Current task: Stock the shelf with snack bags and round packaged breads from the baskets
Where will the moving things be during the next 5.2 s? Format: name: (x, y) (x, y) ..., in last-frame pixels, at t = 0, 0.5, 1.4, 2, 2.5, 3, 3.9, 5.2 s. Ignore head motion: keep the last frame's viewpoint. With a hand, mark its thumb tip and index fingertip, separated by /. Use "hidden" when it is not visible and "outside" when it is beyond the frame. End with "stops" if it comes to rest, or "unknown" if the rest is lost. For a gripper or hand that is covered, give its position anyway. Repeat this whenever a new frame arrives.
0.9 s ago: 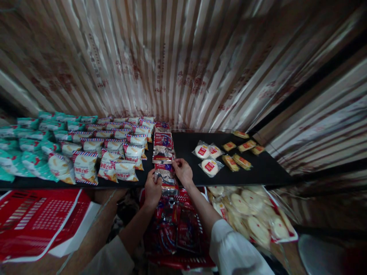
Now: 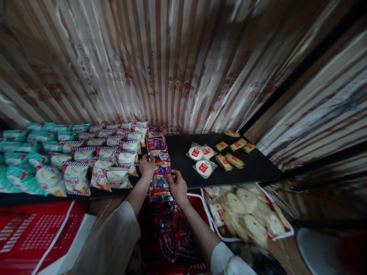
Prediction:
left hand: (152, 158)/(147, 155) (153, 160)/(150, 155) (157, 165)/(159, 157) (170, 219)/(180, 220) (173, 266)/(179, 261) (165, 260)/(172, 259) (150, 197)/(156, 189) (168, 196)/(173, 187)
right hand: (169, 174)/(170, 172) (171, 174)/(169, 171) (172, 172)/(171, 169) (188, 209)/(184, 207) (186, 252)/(183, 239) (194, 240)/(187, 234) (193, 201)/(189, 199) (167, 150)/(168, 151)

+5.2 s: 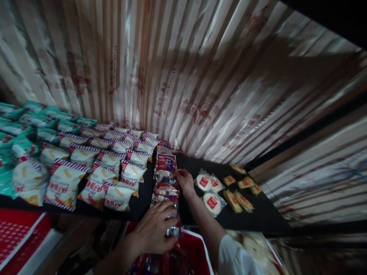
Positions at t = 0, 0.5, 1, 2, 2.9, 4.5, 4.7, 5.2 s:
red and silver snack pouch: (166, 167) (185, 175) (192, 181) (165, 184) (164, 182) (165, 178) (166, 188) (167, 189)
left hand: (176, 237)/(182, 224) (175, 232)/(182, 216) (172, 225)/(179, 212) (154, 200)/(154, 187) (159, 202)/(158, 185) (160, 198)/(158, 182) (159, 198)/(157, 184) outside
right hand: (175, 171)/(175, 172) (190, 174)/(191, 178) (199, 181)/(200, 183) (175, 179)/(177, 177) (170, 186)/(169, 178) unknown

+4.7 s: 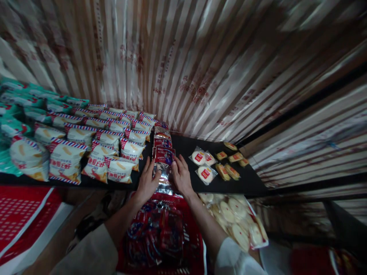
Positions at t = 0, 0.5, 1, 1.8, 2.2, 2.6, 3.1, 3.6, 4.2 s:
red and silver snack pouch: hidden hidden (172, 241) (190, 252) (198, 233) (195, 196) (172, 153) (164, 153) (164, 153)
left hand: (158, 171)/(156, 159) (175, 233)/(184, 232) (160, 246)/(165, 245) (186, 261)/(184, 257) (206, 262)/(199, 250) (191, 216)/(184, 194) (164, 169)/(167, 161) (159, 170)/(162, 162) (159, 171)/(163, 163)
right hand: (174, 162)/(173, 157) (185, 238)/(179, 234) (184, 251)/(177, 248) (228, 256)/(218, 249) (220, 264)/(204, 247) (210, 214)/(200, 210) (179, 156)/(176, 158) (172, 155)/(173, 154) (174, 158)/(174, 155)

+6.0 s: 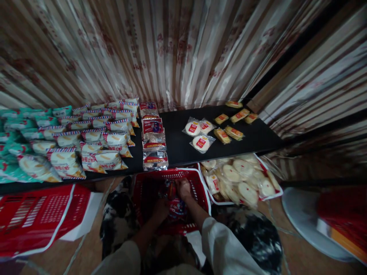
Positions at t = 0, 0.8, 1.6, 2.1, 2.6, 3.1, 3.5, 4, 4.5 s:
red and silver snack pouch: (175, 200) (175, 209) (177, 210) (182, 213) (191, 200) (193, 193) (196, 192) (193, 189) (193, 190)
left hand: (170, 205)/(170, 204) (151, 191)/(155, 203) (165, 207)/(162, 207) (186, 226)/(186, 218) (188, 231)/(184, 221) (168, 192)/(173, 187) (152, 160)/(155, 153) (155, 152)/(156, 150) (157, 155)/(157, 152)

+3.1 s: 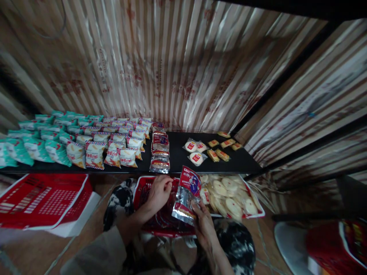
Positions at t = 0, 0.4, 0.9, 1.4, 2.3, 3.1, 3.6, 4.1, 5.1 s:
red and silver snack pouch: (187, 196) (189, 194) (187, 192) (187, 192) (165, 143) (159, 141) stops
left hand: (169, 184)/(173, 182) (159, 162)/(161, 158) (162, 157)/(162, 156) (163, 160)/(163, 158) (161, 163)/(163, 161) (161, 162)/(163, 161) (162, 163)/(163, 161) (162, 163)/(164, 161) (159, 206)/(162, 207)
right hand: (190, 201)/(193, 195) (193, 200)/(196, 197) (192, 197)/(194, 195) (191, 197)/(193, 195) (167, 142)/(168, 141) (162, 142)/(164, 137) (153, 142)/(156, 138) (155, 141)/(157, 138) (170, 201)/(171, 199)

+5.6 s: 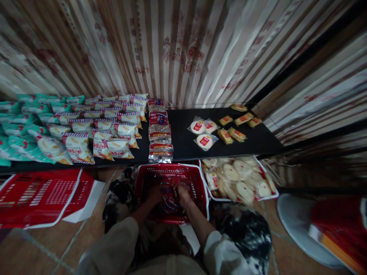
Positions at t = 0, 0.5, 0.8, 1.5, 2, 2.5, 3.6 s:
red and silver snack pouch: (170, 195) (182, 188) (188, 196) (193, 194) (182, 153) (163, 131) (161, 130)
left hand: (165, 192)/(166, 193) (169, 187)/(170, 190) (179, 191)/(178, 188) (192, 191)/(188, 185) (173, 167)/(168, 153) (155, 142)/(154, 133) (156, 144)/(157, 136)
right hand: (174, 183)/(175, 187) (188, 201)/(192, 204) (193, 225)/(193, 220) (204, 209)/(199, 196) (186, 159)/(186, 152) (167, 129)/(166, 129) (168, 134)/(168, 129)

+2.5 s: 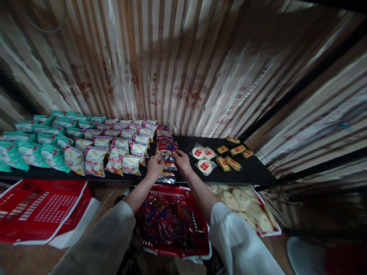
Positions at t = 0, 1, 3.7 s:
left hand: (162, 162)/(162, 154) (164, 164)/(165, 157) (158, 214)/(160, 210)

